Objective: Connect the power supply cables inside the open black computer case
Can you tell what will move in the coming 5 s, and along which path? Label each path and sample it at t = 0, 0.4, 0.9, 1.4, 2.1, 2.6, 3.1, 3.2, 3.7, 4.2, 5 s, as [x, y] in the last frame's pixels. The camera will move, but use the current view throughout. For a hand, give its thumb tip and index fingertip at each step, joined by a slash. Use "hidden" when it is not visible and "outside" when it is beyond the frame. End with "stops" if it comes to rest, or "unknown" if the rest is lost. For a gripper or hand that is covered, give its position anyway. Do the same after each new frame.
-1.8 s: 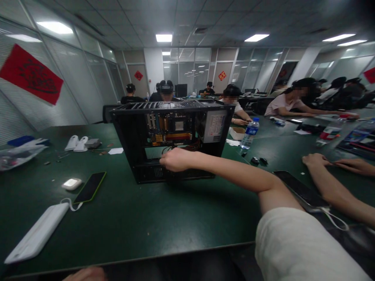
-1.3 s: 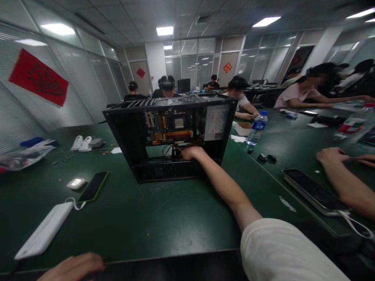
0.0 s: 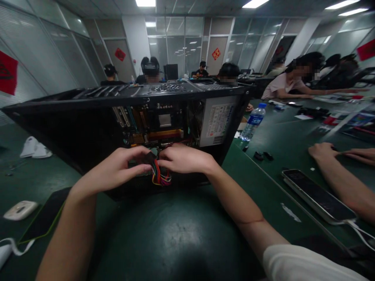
multicolored power cable bundle with black connector: [158, 169] [161, 162] [160, 156] [161, 156] [163, 155] [158, 153] [156, 152] [156, 151] [160, 153] [162, 152] [165, 156]
left hand: [152, 170]/[156, 162] [160, 160]/[156, 158] [150, 152]/[148, 149] [153, 164]/[154, 150] [158, 155]/[155, 147] [152, 149]/[150, 142] [149, 147]/[146, 139] [149, 147]/[146, 139] [152, 149]/[151, 142] [160, 150]/[164, 151] [161, 155]/[161, 161]
right hand: [156, 165]/[162, 167] [163, 155]/[150, 155] [156, 149]/[147, 142] [158, 150]/[148, 144] [160, 147]/[152, 142] [157, 145]/[149, 138] [154, 144]/[146, 134] [153, 143]/[146, 133] [156, 146]/[150, 135] [163, 138]/[160, 131] [168, 150]/[166, 151]

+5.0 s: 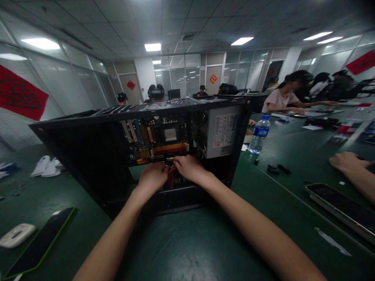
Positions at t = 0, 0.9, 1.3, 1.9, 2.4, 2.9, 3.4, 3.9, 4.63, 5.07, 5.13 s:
multicolored power cable bundle with black connector: [171, 171] [172, 170] [172, 170] [172, 169] [172, 168] [174, 166] [175, 166] [174, 166] [176, 165] stops
left hand: [167, 169]/[167, 176] [167, 167]/[165, 171] [168, 167]/[166, 172] [167, 166]/[167, 171] [169, 162]/[170, 161] [172, 174]/[171, 181] [173, 174]/[173, 183] [175, 172]/[174, 180] [173, 170]/[171, 175] [172, 170]/[171, 169] [172, 170]/[171, 169]
right hand: [175, 164]/[172, 165] [175, 163]/[173, 165] [174, 163]/[173, 164] [175, 163]/[173, 164] [175, 156]/[169, 156] [181, 161]/[175, 160] [183, 163]/[178, 164] [183, 164]/[178, 165] [183, 161]/[179, 160] [183, 161]/[181, 162] [183, 161]/[181, 162]

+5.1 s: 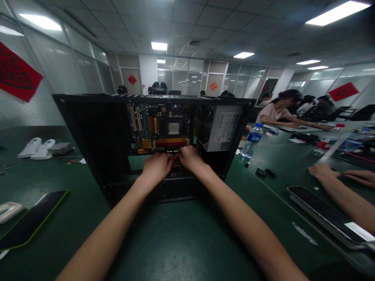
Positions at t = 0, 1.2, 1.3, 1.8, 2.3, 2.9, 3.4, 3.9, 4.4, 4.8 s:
multicolored power cable bundle with black connector: [176, 158] [178, 159] [179, 159] [184, 159] [166, 160] [171, 162] [170, 160] [168, 164] [166, 170] [163, 171]
left hand: [172, 162]/[170, 162] [172, 163]/[178, 159] [171, 164]/[178, 160] [177, 169]/[180, 168] [166, 167]/[166, 170] [166, 167]/[167, 173] [166, 165]/[167, 170] [165, 161]/[170, 166] [168, 155]/[168, 166] [169, 156]/[168, 165]
right hand: [181, 156]/[180, 157] [180, 122]/[173, 115] [191, 114]/[183, 101] [188, 119]/[184, 101] [168, 163]/[165, 165] unknown

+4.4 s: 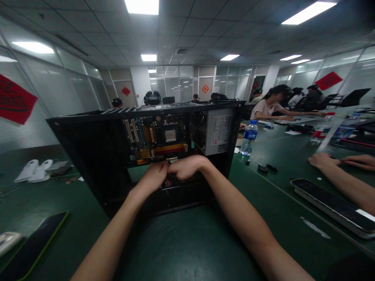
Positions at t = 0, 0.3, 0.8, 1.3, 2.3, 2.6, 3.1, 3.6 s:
multicolored power cable bundle with black connector: [168, 178] [164, 180] [174, 171] [183, 166] [176, 181] [177, 186] [196, 182] [213, 208]
left hand: [168, 163]/[169, 173] [169, 163]/[169, 173] [155, 173]/[160, 172] [155, 225]/[175, 236] [161, 177]/[178, 154] [173, 194]/[184, 168] [196, 212]/[204, 205] [210, 243]/[214, 234]
right hand: [178, 177]/[171, 185] [172, 192]/[168, 190] [164, 165]/[158, 163] [173, 158]/[173, 158] [152, 157]/[156, 168] [158, 175]/[154, 170] [193, 213]/[194, 193] [210, 263]/[202, 226]

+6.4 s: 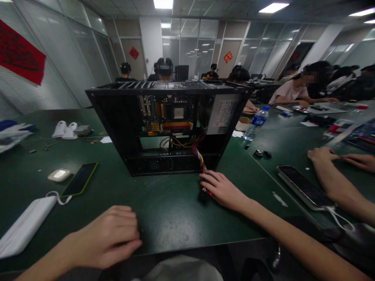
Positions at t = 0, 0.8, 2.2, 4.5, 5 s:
multicolored power cable bundle with black connector: [204, 171] [174, 160] [177, 157] [168, 152] [167, 152]
left hand: [135, 253]/[127, 261] [176, 178]/[177, 155] [172, 153]/[162, 160] [162, 146]/[163, 150] [163, 147]/[162, 152]
right hand: [209, 190]/[200, 186] [161, 173]/[158, 174] [171, 146]/[175, 156] unknown

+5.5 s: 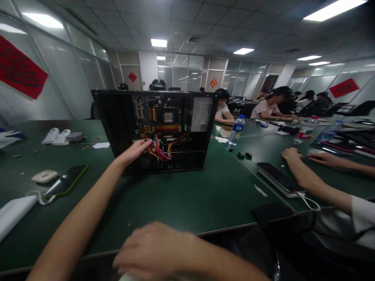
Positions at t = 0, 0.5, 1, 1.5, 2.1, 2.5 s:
multicolored power cable bundle with black connector: [159, 150] [160, 148] [161, 150] [152, 163] [161, 152] [163, 149]
open black computer case: [159, 131] [159, 131] [158, 130] [148, 134] [147, 137] [147, 137]
left hand: [155, 141]/[155, 149] [155, 141]/[156, 144] [156, 143]/[159, 146] [148, 157]/[152, 157] [158, 143]/[157, 143] [147, 146]/[155, 146]

